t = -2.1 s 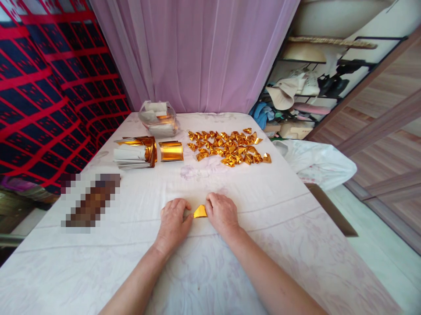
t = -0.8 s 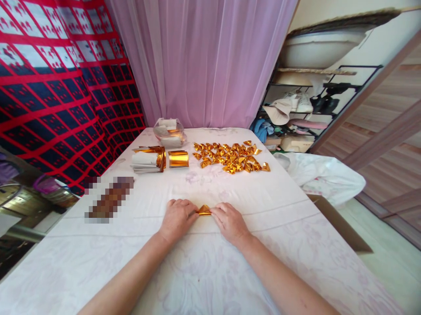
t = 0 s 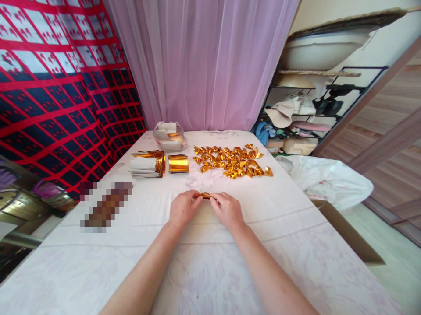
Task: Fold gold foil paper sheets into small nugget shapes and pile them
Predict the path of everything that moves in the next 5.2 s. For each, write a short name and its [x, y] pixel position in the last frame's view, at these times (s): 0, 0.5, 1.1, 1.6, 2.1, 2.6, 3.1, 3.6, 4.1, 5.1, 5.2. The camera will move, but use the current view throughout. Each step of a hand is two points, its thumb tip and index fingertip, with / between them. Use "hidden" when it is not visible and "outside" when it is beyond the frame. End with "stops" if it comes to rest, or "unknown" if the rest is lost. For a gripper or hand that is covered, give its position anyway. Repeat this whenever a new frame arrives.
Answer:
gold foil paper nugget: [205, 196] [205, 200] [205, 201] [204, 201] [205, 202] [205, 203] [207, 203] [207, 204] [206, 204] [222, 176] [222, 176]
left hand: [199, 198]/[199, 196] [199, 201]/[198, 200] [197, 201]/[196, 204] [197, 200]/[195, 206] [197, 201]/[196, 207] [199, 201]/[197, 206] [201, 202]/[197, 207] [201, 203]/[199, 207] [200, 202]/[198, 207] [197, 199]/[197, 203] [197, 199]/[197, 204]
right hand: [213, 198]/[209, 197] [212, 200]/[208, 199] [214, 200]/[212, 202] [213, 202]/[212, 208] [213, 202]/[212, 208] [212, 202]/[213, 209] [214, 201]/[215, 208] [212, 203]/[212, 209] [212, 203]/[214, 210] [229, 182]/[229, 188] [230, 179]/[229, 184]

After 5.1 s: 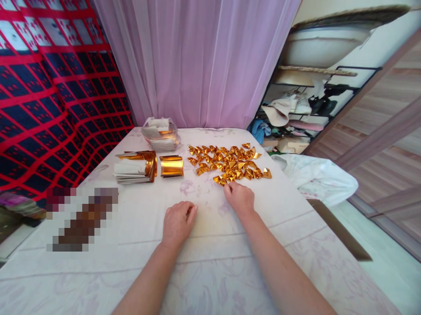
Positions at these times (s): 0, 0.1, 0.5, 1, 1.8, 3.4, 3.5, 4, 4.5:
gold foil paper sheet: [172, 166] [172, 166] [172, 166] [172, 166] [172, 166] hidden [172, 167] [174, 165] [185, 178]
left hand: [194, 208]/[193, 212] [194, 207]/[193, 212] [193, 207]/[193, 212] [193, 207]/[193, 211] [190, 204]/[192, 208] [156, 191]/[163, 193] [155, 191]/[163, 193] [155, 191]/[164, 192] [163, 189]/[167, 191]
right hand: [227, 187]/[227, 192] [228, 183]/[227, 188] [224, 180]/[224, 183] [219, 180]/[222, 186] [223, 176]/[226, 178] unknown

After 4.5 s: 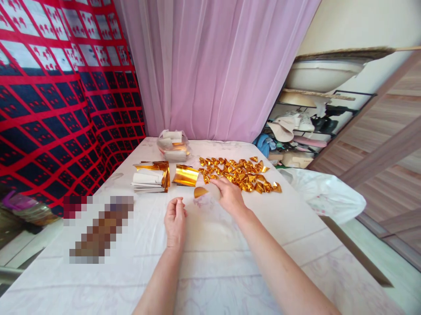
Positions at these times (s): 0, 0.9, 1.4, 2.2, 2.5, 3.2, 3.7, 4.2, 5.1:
gold foil paper sheet: [202, 189] [223, 242] [221, 238] [225, 236] stops
left hand: [181, 199]/[182, 200] [210, 235]/[217, 236] [206, 224]/[208, 217] [211, 228]/[213, 227] [212, 228]/[213, 228] [211, 224]/[211, 224] [213, 224]/[211, 225] [212, 225]/[211, 227] [207, 227]/[209, 228]
right hand: [215, 192]/[208, 183] [230, 248]/[227, 248] [224, 231]/[220, 230] [228, 228]/[225, 221] [230, 226]/[226, 227] [233, 224]/[230, 229] [234, 224]/[231, 229] [234, 223]/[230, 229] [229, 225]/[228, 229]

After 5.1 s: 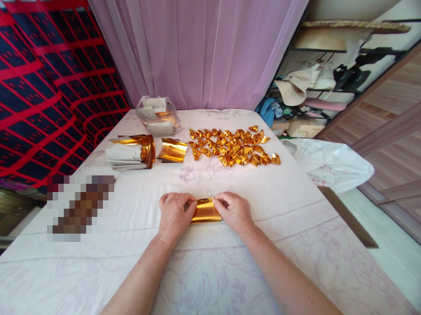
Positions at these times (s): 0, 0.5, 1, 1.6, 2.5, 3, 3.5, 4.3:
right hand: [216, 199]/[215, 204] [216, 200]/[216, 205] [216, 201]/[215, 202] [215, 201]/[213, 202] [212, 206]/[211, 209] [209, 217]/[211, 209] [210, 221]/[211, 210] [222, 223]/[211, 214]

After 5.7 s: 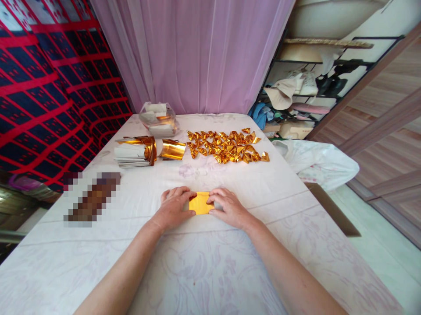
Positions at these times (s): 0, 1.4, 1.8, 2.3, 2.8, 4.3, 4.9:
left hand: [192, 212]/[197, 196] [189, 212]/[196, 195] [189, 212]/[196, 194] [199, 208]/[196, 195] [187, 211]/[195, 194] [190, 205]/[190, 209] [191, 203]/[189, 210]
right hand: [211, 212]/[208, 204] [209, 229]/[209, 203] [199, 239]/[198, 212] [209, 237]/[207, 212] [212, 219]/[208, 214] [214, 203]/[213, 206] [213, 201]/[215, 206]

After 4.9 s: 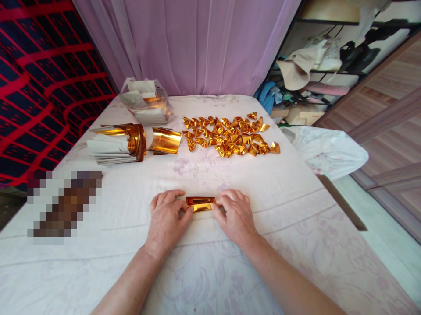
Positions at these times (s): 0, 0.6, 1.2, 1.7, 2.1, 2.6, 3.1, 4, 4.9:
left hand: [189, 207]/[186, 215] [189, 207]/[185, 214] [188, 206]/[189, 205] [190, 210]/[197, 207] [194, 208]/[197, 208] [201, 207]/[195, 209] [188, 207]/[188, 208] [183, 207]/[185, 197] [184, 210]/[190, 207]
right hand: [215, 203]/[216, 208] [214, 203]/[218, 209] [214, 203]/[216, 205] [211, 205]/[210, 204] [207, 206]/[210, 204] [214, 205]/[211, 203] [214, 204]/[210, 203] [215, 203]/[217, 196] [216, 203]/[211, 192]

